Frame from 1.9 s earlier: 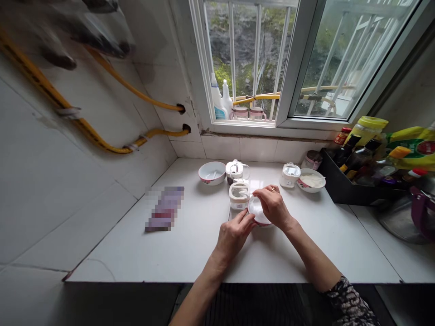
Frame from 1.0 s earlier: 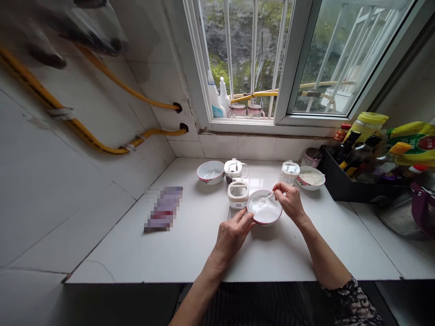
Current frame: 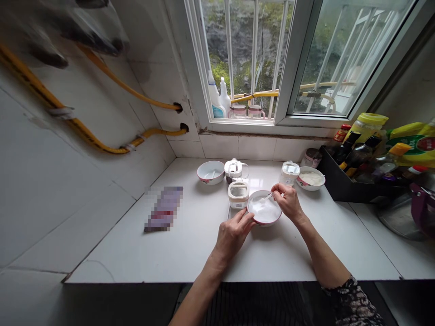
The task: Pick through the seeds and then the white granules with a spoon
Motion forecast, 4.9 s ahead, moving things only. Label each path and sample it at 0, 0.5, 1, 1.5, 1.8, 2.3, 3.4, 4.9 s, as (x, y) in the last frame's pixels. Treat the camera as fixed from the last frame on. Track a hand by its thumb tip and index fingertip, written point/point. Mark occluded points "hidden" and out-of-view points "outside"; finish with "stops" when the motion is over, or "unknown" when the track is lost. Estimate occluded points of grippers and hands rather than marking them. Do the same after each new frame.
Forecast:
small white plastic spoon: (268, 197) (266, 196) (247, 190) (265, 195) (263, 197) (265, 199) (249, 189) (259, 185)
right hand: (276, 192)/(272, 195) (276, 190)/(274, 191) (258, 189)/(254, 190) (273, 191)/(269, 193) (272, 193)/(268, 196) (273, 194)/(269, 195) (262, 190)/(256, 192) (270, 185)/(268, 185)

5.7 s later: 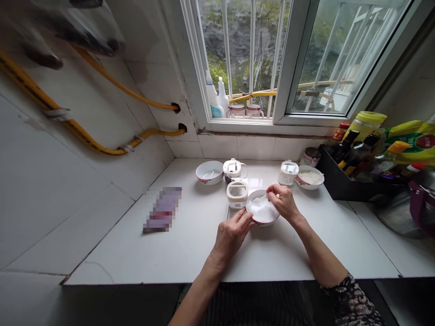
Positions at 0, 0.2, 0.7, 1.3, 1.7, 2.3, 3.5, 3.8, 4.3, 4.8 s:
small white plastic spoon: (262, 197) (262, 197) (263, 196) (247, 189) (266, 194) (264, 196) (254, 184) (249, 188) (261, 196) (261, 197)
right hand: (271, 193)/(267, 196) (270, 194)/(266, 195) (274, 190)/(271, 191) (258, 188)/(254, 189) (274, 188)/(268, 190) (273, 191)/(268, 193) (265, 183)/(263, 184) (261, 188)/(256, 190) (271, 191)/(266, 193) (271, 192)/(268, 193)

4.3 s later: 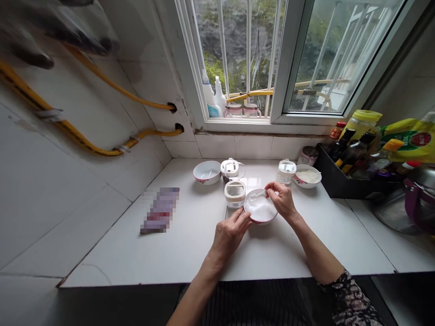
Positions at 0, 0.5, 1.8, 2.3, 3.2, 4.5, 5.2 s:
small white plastic spoon: (259, 195) (259, 196) (260, 196) (259, 196) (248, 184) (265, 194) (244, 189)
right hand: (268, 190)/(264, 192) (269, 191)/(266, 191) (267, 190)/(264, 192) (266, 191)/(263, 192) (259, 185)/(257, 185) (276, 188)/(272, 190) (254, 188)/(250, 189)

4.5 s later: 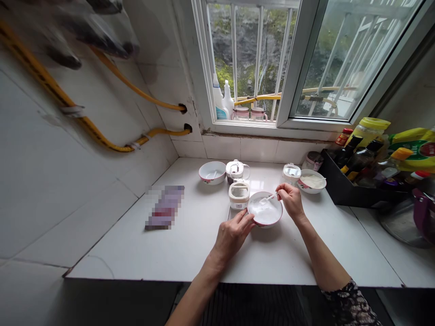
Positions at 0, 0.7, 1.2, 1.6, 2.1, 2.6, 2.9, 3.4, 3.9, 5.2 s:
small white plastic spoon: (269, 197) (249, 191) (270, 197) (268, 200) (268, 199) (266, 196) (256, 185) (267, 197) (265, 197) (258, 186)
right hand: (280, 192)/(276, 193) (259, 191)/(255, 192) (278, 192)/(274, 194) (274, 194)/(270, 198) (275, 194)/(271, 197) (276, 190)/(274, 192) (266, 186)/(264, 186) (274, 191)/(270, 193) (274, 192)/(271, 193) (268, 187)/(264, 187)

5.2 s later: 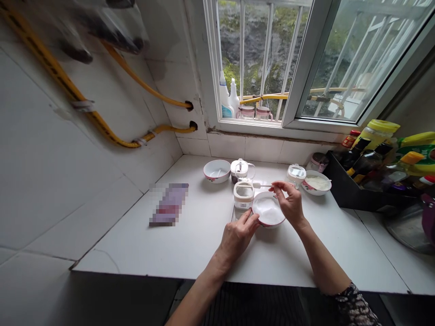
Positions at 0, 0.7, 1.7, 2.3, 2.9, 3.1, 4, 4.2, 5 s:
small white plastic spoon: (263, 186) (268, 200) (270, 200) (270, 198) (256, 189) (272, 198) (275, 201) (274, 200) (273, 194)
right hand: (273, 187)/(269, 187) (276, 197)/(272, 200) (278, 194)/(275, 195) (280, 192)/(277, 193) (268, 191)/(263, 192) (280, 192)/(276, 193) (287, 193)/(283, 194) (285, 192)/(282, 193) (280, 191)/(275, 192)

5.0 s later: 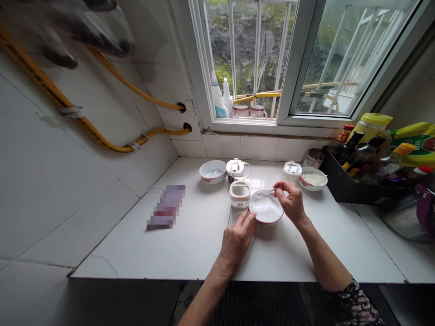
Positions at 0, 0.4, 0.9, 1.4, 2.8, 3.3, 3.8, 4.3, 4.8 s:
small white plastic spoon: (269, 192) (265, 202) (268, 197) (267, 198) (267, 197) (266, 195) (266, 197) (267, 195) (259, 187)
right hand: (276, 189)/(271, 190) (273, 195)/(269, 198) (277, 192)/(273, 195) (275, 193)/(271, 196) (275, 192)/(270, 194) (276, 191)/(272, 191) (274, 193)/(270, 194) (276, 190)/(272, 191) (270, 183)/(268, 184)

